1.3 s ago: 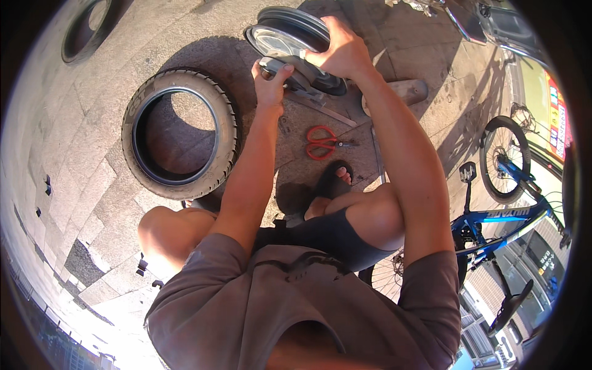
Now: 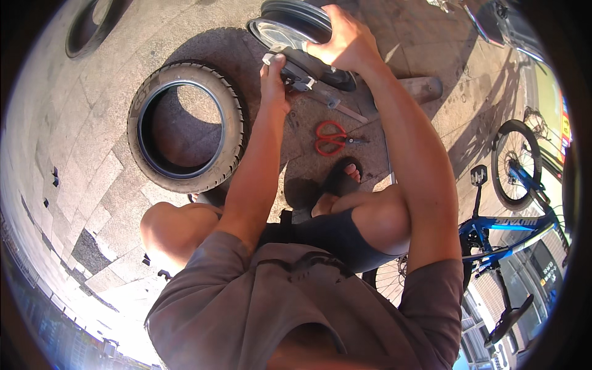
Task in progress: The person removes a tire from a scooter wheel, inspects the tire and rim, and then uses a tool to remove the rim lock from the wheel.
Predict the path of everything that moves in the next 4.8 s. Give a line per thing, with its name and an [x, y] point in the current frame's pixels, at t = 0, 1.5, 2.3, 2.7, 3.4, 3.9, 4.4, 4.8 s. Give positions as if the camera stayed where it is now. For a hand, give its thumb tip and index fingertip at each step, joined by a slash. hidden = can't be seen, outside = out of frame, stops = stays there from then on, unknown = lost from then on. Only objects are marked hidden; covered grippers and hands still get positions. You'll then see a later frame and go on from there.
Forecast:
round metal drum brake assembly: [287, 68] [284, 69] [261, 103] [230, 111] [218, 106] [217, 99] [217, 97] [225, 90]
scooter wheel rim with hub motor: [300, 42] [304, 44] [302, 44] [313, 41] [323, 40] [325, 42] [327, 44] [313, 48]
left hand: [280, 55]/[283, 52] [289, 59]/[273, 57] [247, 103]/[255, 87] [192, 127]/[236, 84] [185, 128]/[225, 76] [185, 121]/[225, 69] [183, 121]/[227, 66] [190, 114]/[231, 62]
right hand: [306, 39]/[323, 13] [307, 38]/[327, 12] [296, 37]/[321, 11] [313, 37]/outside [325, 51]/[344, 1] [327, 51]/[345, 1] [327, 56]/[346, 4] [299, 31]/outside

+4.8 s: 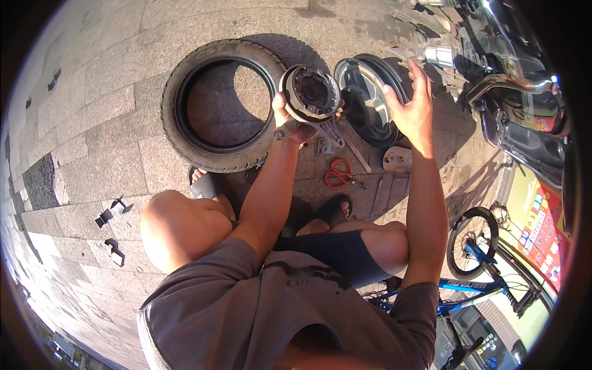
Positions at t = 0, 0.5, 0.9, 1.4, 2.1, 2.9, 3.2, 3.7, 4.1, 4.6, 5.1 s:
round metal drum brake assembly: [311, 93] [294, 80] [271, 65] [271, 68] [295, 85] [193, 153] [216, 145] [226, 124] [127, 227] [31, 281] hidden
left hand: [275, 93]/[323, 76] [244, 90]/[305, 57] [225, 86]/[280, 36] [252, 80]/[278, 58] [281, 82]/[299, 76] [169, 165]/[183, 141] [197, 161]/[203, 134] [201, 128]/[233, 109] [99, 256]/[146, 200] unknown
right hand: [388, 87]/[409, 61] [387, 95]/[401, 67] [385, 116]/[397, 84] [377, 112]/[383, 81] [403, 109]/[407, 103] [372, 204]/[372, 204] [363, 205]/[363, 203] [400, 174]/[399, 169] [157, 263]/[183, 168] [29, 277]/[40, 229] unknown

